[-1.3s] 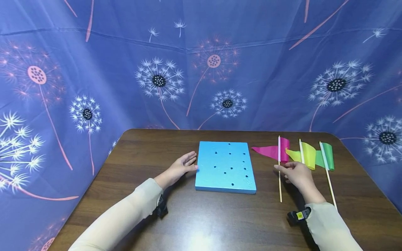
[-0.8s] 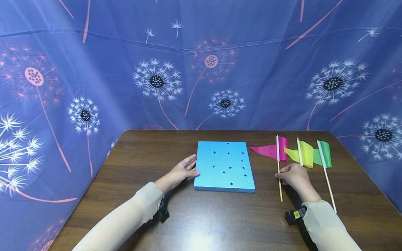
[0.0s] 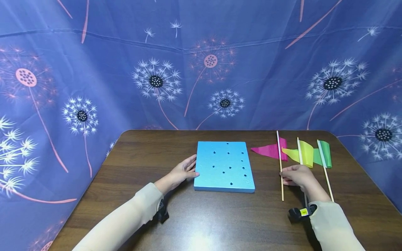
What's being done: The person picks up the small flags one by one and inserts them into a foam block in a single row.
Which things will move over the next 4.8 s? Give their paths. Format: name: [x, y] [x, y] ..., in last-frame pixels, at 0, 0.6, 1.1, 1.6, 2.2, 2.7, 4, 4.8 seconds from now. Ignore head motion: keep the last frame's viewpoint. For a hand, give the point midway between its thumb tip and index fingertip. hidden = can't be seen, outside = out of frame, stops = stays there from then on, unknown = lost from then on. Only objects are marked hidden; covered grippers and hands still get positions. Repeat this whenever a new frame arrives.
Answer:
pink triangular flag: [276, 152] [274, 146] [273, 139] [270, 132] [267, 125] [260, 122] [246, 115] [235, 118]
right hand: [287, 176] [284, 169] [283, 164] [280, 158] [275, 153] [268, 150] [250, 143] [241, 144]

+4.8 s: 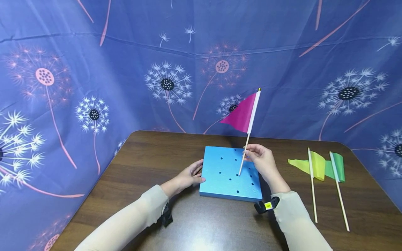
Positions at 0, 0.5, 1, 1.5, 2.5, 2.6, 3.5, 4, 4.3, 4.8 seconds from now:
pink triangular flag: [244, 123] [240, 125] [239, 126] stops
right hand: [249, 150] [246, 152] [246, 153] [246, 154] [245, 154] [245, 154] [253, 153] [264, 155] [271, 157] [282, 159]

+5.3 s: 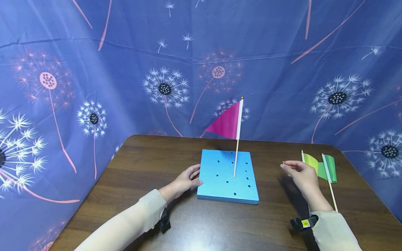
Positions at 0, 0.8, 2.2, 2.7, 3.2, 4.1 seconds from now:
yellow triangular flag: [308, 161] [308, 161] [310, 171] [312, 172] [307, 165] [301, 150]
right hand: [289, 164] [309, 176] [314, 192] [316, 194] [316, 188] [309, 175]

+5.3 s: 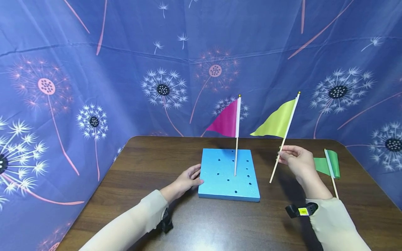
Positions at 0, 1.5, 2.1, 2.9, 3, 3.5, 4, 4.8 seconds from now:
yellow triangular flag: [281, 128] [257, 130] [254, 132] stops
right hand: [285, 151] [263, 150] [260, 152] [260, 153] [260, 153] [261, 151] [265, 150] [280, 152]

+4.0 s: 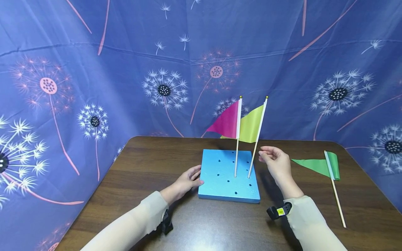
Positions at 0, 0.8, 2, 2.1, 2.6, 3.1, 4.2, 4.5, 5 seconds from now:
right hand: [266, 151] [281, 153] [312, 165] [314, 166] [333, 171] [341, 180] [340, 199] [341, 199] unknown

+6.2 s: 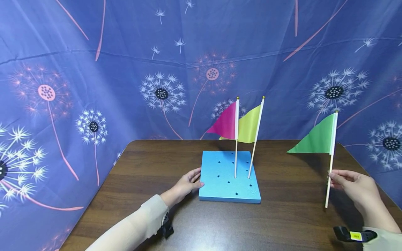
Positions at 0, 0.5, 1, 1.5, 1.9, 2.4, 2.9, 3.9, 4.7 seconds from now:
green triangular flag: [325, 144] [318, 140] [313, 137] [309, 134] [306, 132] [300, 130] [295, 125] [275, 123] [254, 123]
right hand: [335, 176] [327, 173] [320, 168] [317, 166] [313, 164] [309, 162] [303, 157] [283, 156] [261, 155]

